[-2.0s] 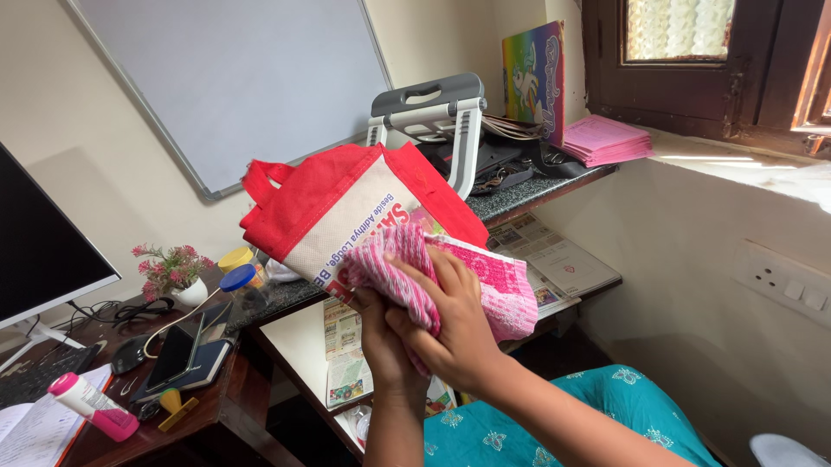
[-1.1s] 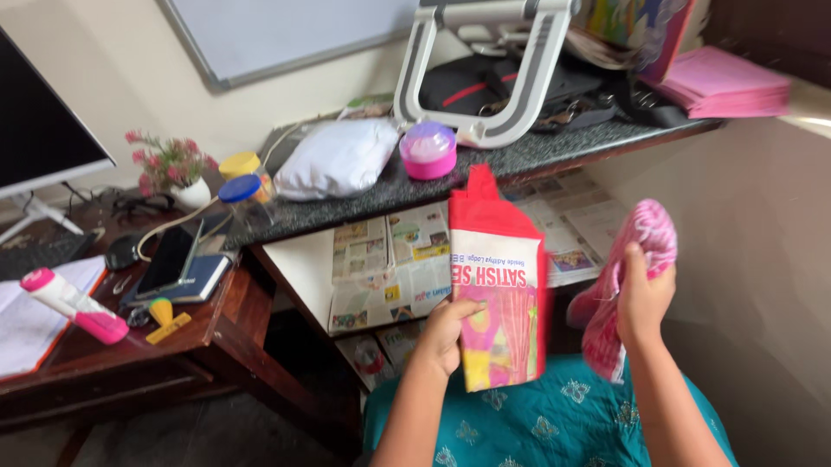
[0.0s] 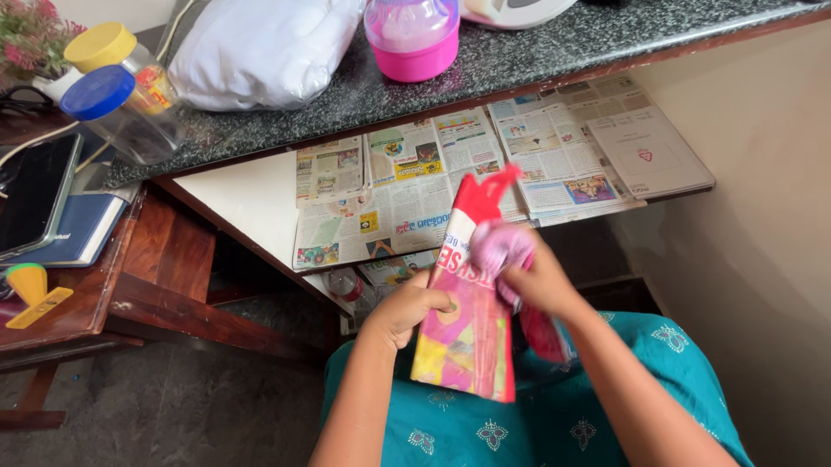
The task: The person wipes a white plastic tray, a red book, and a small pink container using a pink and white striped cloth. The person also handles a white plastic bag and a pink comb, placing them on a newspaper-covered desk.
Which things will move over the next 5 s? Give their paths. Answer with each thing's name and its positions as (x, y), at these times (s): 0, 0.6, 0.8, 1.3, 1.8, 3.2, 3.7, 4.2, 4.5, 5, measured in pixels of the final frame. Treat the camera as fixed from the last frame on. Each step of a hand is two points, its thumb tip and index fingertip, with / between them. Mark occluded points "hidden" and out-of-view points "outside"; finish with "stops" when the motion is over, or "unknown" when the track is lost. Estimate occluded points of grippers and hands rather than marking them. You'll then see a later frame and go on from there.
red printed folded cloth bag: (470, 296) (490, 260) (459, 235) (438, 196) (345, 151) (354, 152) (344, 180) stops
pink and white striped cloth: (515, 275) (572, 153) (561, 167) stops
left hand: (450, 304)/(461, 282) (442, 270)/(448, 252) (420, 246)/(430, 233) (379, 199)/(392, 195) (302, 214)/(298, 208) (293, 206)/(294, 199) (307, 223)/(325, 208) (411, 258)/(445, 237) (387, 276)/(426, 248) (396, 278)/(431, 249)
right hand: (499, 263)/(497, 233) (558, 117)/(592, 97) (526, 182)/(516, 188) (475, 200)/(474, 189) (362, 134)/(376, 116) (316, 181)/(315, 169) (344, 292)/(327, 259) (440, 283)/(434, 251) (510, 256)/(514, 226) (570, 243)/(584, 200)

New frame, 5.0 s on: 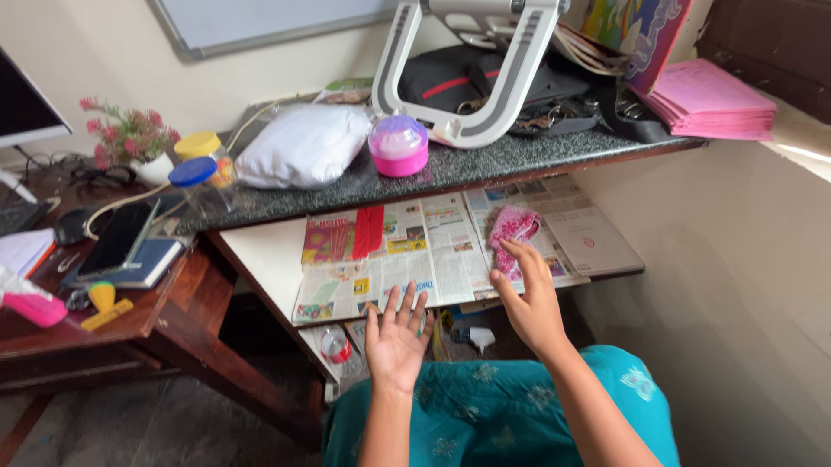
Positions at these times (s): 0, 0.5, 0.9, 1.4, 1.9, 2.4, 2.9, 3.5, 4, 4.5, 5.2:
white and grey plastic folding stand: (465, 58) (465, 58) (470, 57) (468, 33) outside (614, 64) (456, 299) (454, 332) (447, 328) (473, 393) (477, 390)
left hand: (370, 308)/(399, 287) (416, 243)/(415, 212) (441, 217)/(418, 172) (435, 216)/(410, 172) (441, 200)/(418, 156) (381, 229)/(315, 157) (305, 360)/(307, 309) (309, 425)/(301, 375) (297, 367)/(292, 321) (353, 384)/(353, 326) (353, 396)/(354, 351)
right hand: (494, 274)/(503, 245) (518, 161)/(532, 139) (510, 89)/(508, 92) (535, 57)/(530, 58) outside outside/(809, 91) (716, 274)/(655, 251) (705, 308)/(660, 287) (650, 311)/(604, 297) (700, 285)/(639, 295) (667, 300)/(651, 345)

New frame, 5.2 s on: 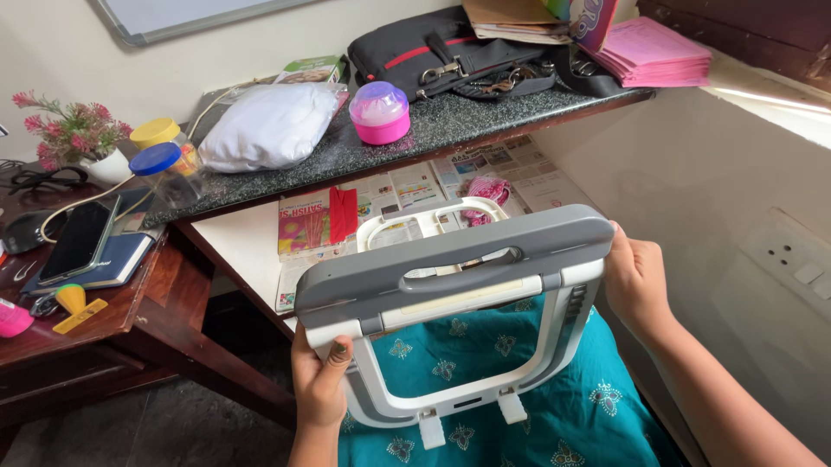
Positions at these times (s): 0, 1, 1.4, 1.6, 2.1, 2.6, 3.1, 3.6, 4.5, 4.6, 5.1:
pink and white striped cloth: (487, 197) (487, 197) (487, 197) (487, 197) (487, 197) (487, 197) (464, 185) (513, 178) (505, 276) (510, 276) (516, 282)
white and grey plastic folding stand: (454, 311) (461, 313) (462, 311) (450, 314) (411, 326) (401, 321) (404, 313) (412, 315) (413, 327) stops
left hand: (342, 338)/(339, 303) (355, 338)/(348, 306) (363, 343)/(351, 312) (347, 337)/(338, 309) (311, 329)/(310, 311) (302, 325)/(305, 316) (302, 322)/(304, 314) (304, 318)/(308, 302) (304, 321)/(309, 294) (311, 325)/(312, 297) (331, 340)/(317, 313)
right hand: (614, 227)/(605, 270) (632, 240)/(601, 271) (619, 234)/(604, 271) (610, 246)/(594, 262) (527, 252)/(525, 265) (487, 236)/(486, 220) (484, 236)/(484, 226) (563, 165)/(565, 160) (527, 251)/(522, 251) (535, 251)/(530, 263) (551, 267)/(544, 271)

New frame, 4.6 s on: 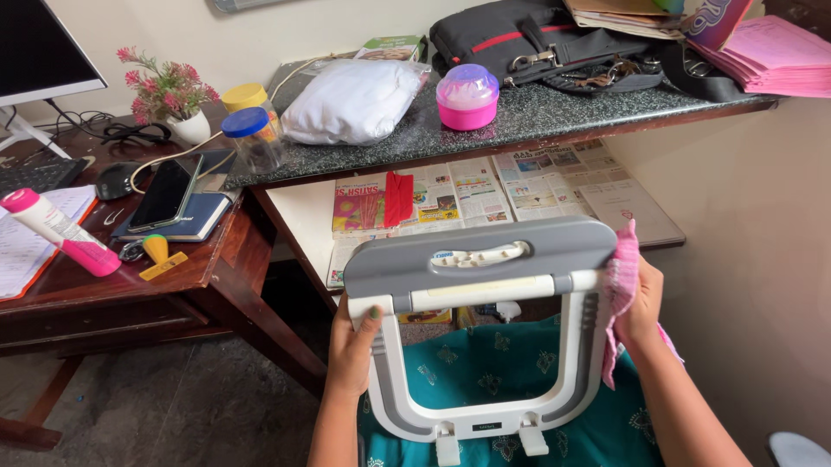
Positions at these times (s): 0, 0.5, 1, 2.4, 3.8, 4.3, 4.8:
pink and white striped cloth: (625, 292) (641, 305) (646, 310) (620, 291) (559, 259) (563, 261) (495, 344)
white and grey plastic folding stand: (480, 327) (483, 324) (488, 328) (470, 319) (462, 312) (468, 316) (406, 327)
left hand: (377, 309)/(377, 280) (397, 327)/(383, 297) (393, 331)/(382, 298) (357, 332)/(358, 306) (353, 326)/(361, 307) (360, 315)/(369, 300) (276, 311)/(336, 280)
right hand: (618, 263)/(609, 275) (638, 283)/(627, 286) (645, 282)/(632, 291) (628, 257)/(615, 279) (541, 257)/(542, 228) (546, 259)/(544, 224) (482, 446)/(451, 425)

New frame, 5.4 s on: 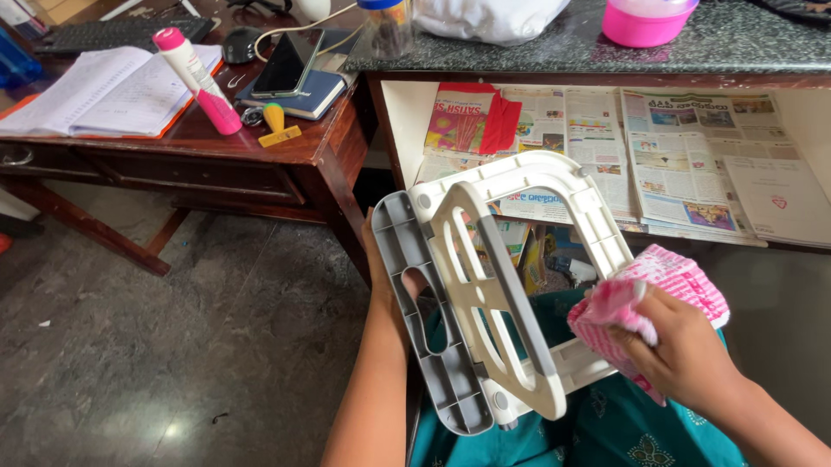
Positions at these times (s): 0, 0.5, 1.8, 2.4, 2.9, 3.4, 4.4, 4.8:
pink and white striped cloth: (649, 305) (649, 306) (654, 324) (648, 325) (644, 326) (649, 333) (591, 281) (608, 263)
white and grey plastic folding stand: (493, 288) (500, 283) (505, 280) (510, 278) (511, 275) (507, 293) (545, 301) (556, 292)
left hand: (372, 209)/(412, 208) (415, 211)/(399, 215) (446, 205)/(430, 212) (453, 196)/(442, 192) (450, 194)/(435, 195) (442, 220)/(435, 223) (458, 234)/(458, 254) (460, 234)/(459, 259)
right hand: (608, 334)/(608, 309) (565, 346)/(590, 352) (508, 395)/(522, 362) (499, 367)/(515, 364) (490, 378)/(512, 366) (490, 397)/(506, 341) (519, 223)/(531, 201) (536, 212)/(540, 196)

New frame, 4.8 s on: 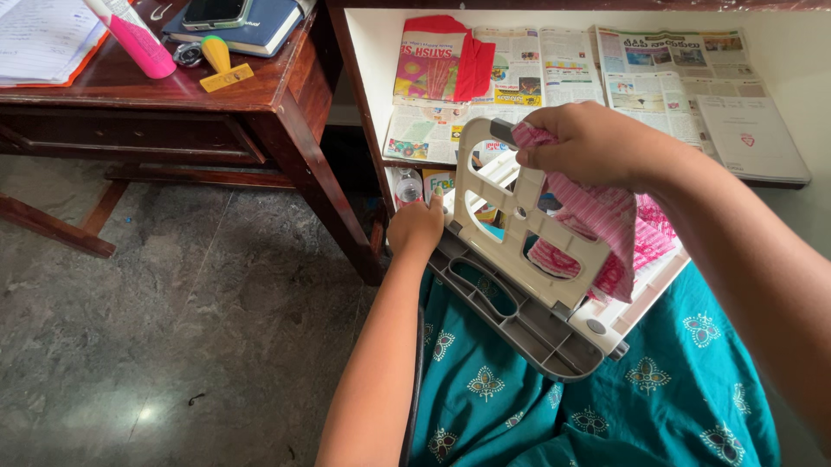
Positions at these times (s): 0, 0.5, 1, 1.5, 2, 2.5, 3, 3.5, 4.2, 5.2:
pink and white striped cloth: (600, 214) (606, 205) (602, 200) (593, 238) (649, 262) (643, 258) (657, 260) (668, 236) (727, 219) (722, 211)
white and grey plastic folding stand: (539, 249) (542, 250) (541, 247) (528, 256) (508, 249) (526, 244) (555, 214) (603, 194) (607, 201) (637, 199)
left hand: (435, 193)/(434, 221) (437, 196)/(431, 224) (436, 199)/(428, 226) (428, 196)/(425, 210) (421, 220)/(427, 222) (424, 210)/(428, 218) (430, 186)/(437, 179) (451, 199)/(462, 172) (468, 199)/(462, 170) (472, 202)/(475, 164)
right hand: (523, 161)/(526, 144) (531, 156)/(527, 150) (525, 154)/(522, 150) (558, 175)/(565, 174) (664, 284)/(660, 217) (645, 302)/(649, 239) (661, 286)/(666, 237) (691, 264)/(703, 232) (742, 250)/(745, 238) (760, 232)/(767, 207)

